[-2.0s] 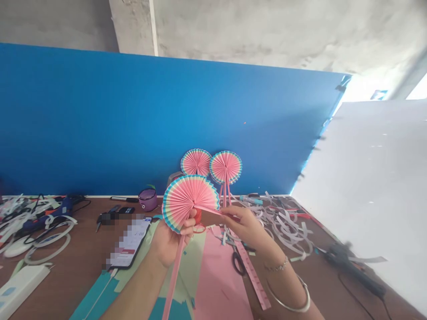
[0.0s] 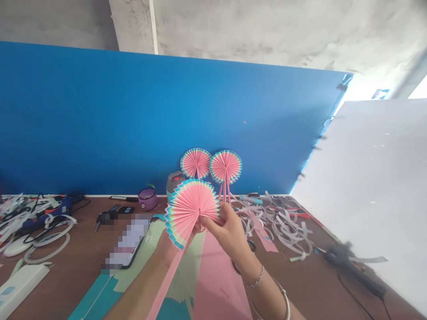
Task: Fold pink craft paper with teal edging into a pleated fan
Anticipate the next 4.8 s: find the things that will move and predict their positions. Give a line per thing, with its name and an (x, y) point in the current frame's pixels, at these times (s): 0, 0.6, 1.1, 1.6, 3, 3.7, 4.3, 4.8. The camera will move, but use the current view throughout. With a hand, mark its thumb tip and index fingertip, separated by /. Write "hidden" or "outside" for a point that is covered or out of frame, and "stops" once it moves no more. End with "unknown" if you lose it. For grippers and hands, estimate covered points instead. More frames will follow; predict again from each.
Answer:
pink pleated paper fan with teal edging: (192, 210) (203, 199) (195, 202) (182, 196) (202, 201) (214, 211) (180, 197) (178, 197)
left hand: (189, 212)/(192, 211) (201, 221)/(201, 208) (201, 217)/(199, 206) (192, 212)/(188, 201) (204, 218)/(200, 215) (214, 231)/(208, 229) (193, 211)/(193, 212) (193, 212)/(193, 211)
right hand: (205, 216)/(210, 208) (212, 208)/(224, 210) (206, 212)/(217, 221) (202, 229)/(198, 234) (218, 205)/(218, 210) (234, 197)/(227, 201) (199, 231)/(201, 242) (204, 231)/(204, 246)

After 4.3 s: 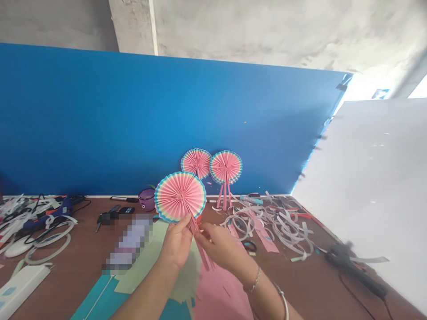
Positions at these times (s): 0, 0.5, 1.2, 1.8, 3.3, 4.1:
pink pleated paper fan with teal edging: (181, 197) (179, 197) (181, 196) (191, 192) (216, 210) (215, 229)
left hand: (193, 212)/(193, 212) (193, 213)/(193, 212) (194, 213)/(195, 219) (197, 214)/(196, 220) (207, 225)/(204, 233) (203, 229)/(194, 236)
right hand: (200, 231)/(202, 243) (205, 231)/(205, 246) (201, 233)/(199, 243) (200, 232)/(199, 241) (235, 210)/(229, 209) (220, 220)/(216, 223)

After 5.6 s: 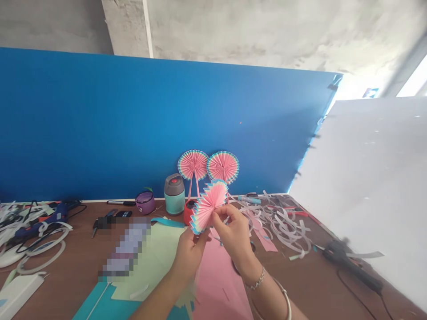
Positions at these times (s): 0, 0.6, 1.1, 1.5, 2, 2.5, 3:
pink pleated paper fan with teal edging: (209, 207) (203, 206) (183, 195) (191, 196) (208, 182) (205, 165) (201, 168)
left hand: (210, 229)/(212, 226) (212, 230)/(212, 219) (197, 217)/(200, 210) (197, 221)/(196, 220) (193, 218)/(191, 210) (185, 215)/(181, 205) (184, 216)/(181, 206)
right hand: (216, 215)/(213, 219) (209, 219)/(209, 222) (204, 222)/(202, 227) (197, 230)/(197, 234) (212, 209)/(209, 214) (209, 188)/(206, 189) (203, 190)/(202, 194)

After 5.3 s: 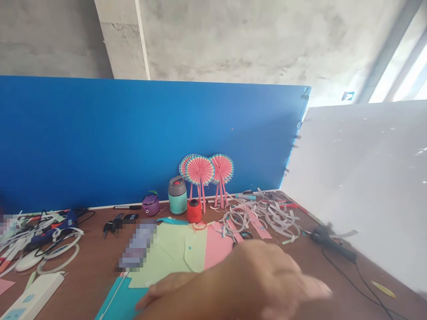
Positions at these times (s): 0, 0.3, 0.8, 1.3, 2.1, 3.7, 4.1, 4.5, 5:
pink craft paper sheet: (218, 246) (218, 246) (218, 246) (218, 246) (235, 288) (227, 275) (222, 273) (214, 261) (220, 255)
left hand: (298, 293)/(335, 298) (199, 212)/(204, 205) (190, 236)/(192, 228) (208, 270)/(205, 239) (204, 258)/(204, 239) (180, 235)/(193, 223) (190, 231)/(195, 229) (184, 228)/(189, 227) (189, 233)/(192, 229)

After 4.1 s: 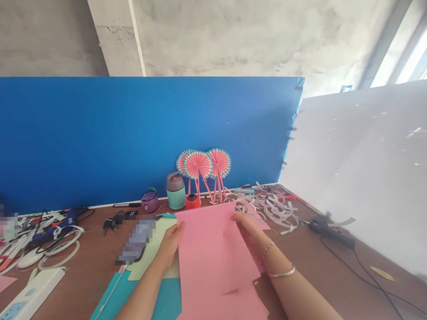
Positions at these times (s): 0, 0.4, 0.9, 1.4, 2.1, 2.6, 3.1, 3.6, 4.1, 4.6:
pink craft paper sheet: (213, 252) (205, 239) (210, 233) (209, 210) (193, 229) (202, 245) (203, 240) (205, 243) (205, 248) (203, 255)
left hand: (188, 223)/(193, 222) (183, 220)/(187, 220) (187, 225)/(191, 222) (161, 218)/(192, 216) (179, 219)/(181, 215) (190, 223)/(193, 221) (192, 226)/(194, 226) (194, 227)/(196, 227) (191, 224)/(192, 235) (189, 223)/(191, 234)
right hand: (232, 217)/(235, 219) (226, 222)/(222, 217) (226, 223)/(224, 220) (231, 210)/(227, 203) (225, 223)/(214, 212) (214, 232)/(207, 228) (217, 223)/(212, 226) (218, 220)/(212, 224) (217, 222)/(213, 223) (216, 224)/(212, 226)

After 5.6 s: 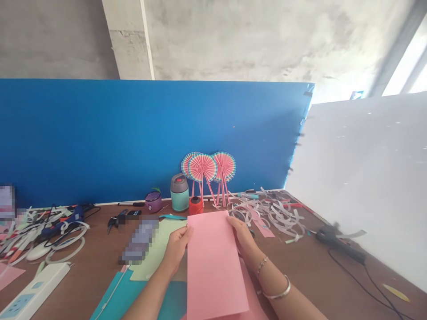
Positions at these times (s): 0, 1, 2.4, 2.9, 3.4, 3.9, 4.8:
pink craft paper sheet: (214, 262) (216, 265) (211, 224) (212, 223) (204, 221) (203, 218) (200, 216)
left hand: (196, 228)/(198, 239) (195, 228)/(196, 241) (200, 233)/(203, 241) (200, 231)/(202, 243) (192, 226)/(192, 237) (190, 226)/(186, 242) (186, 224)/(183, 240)

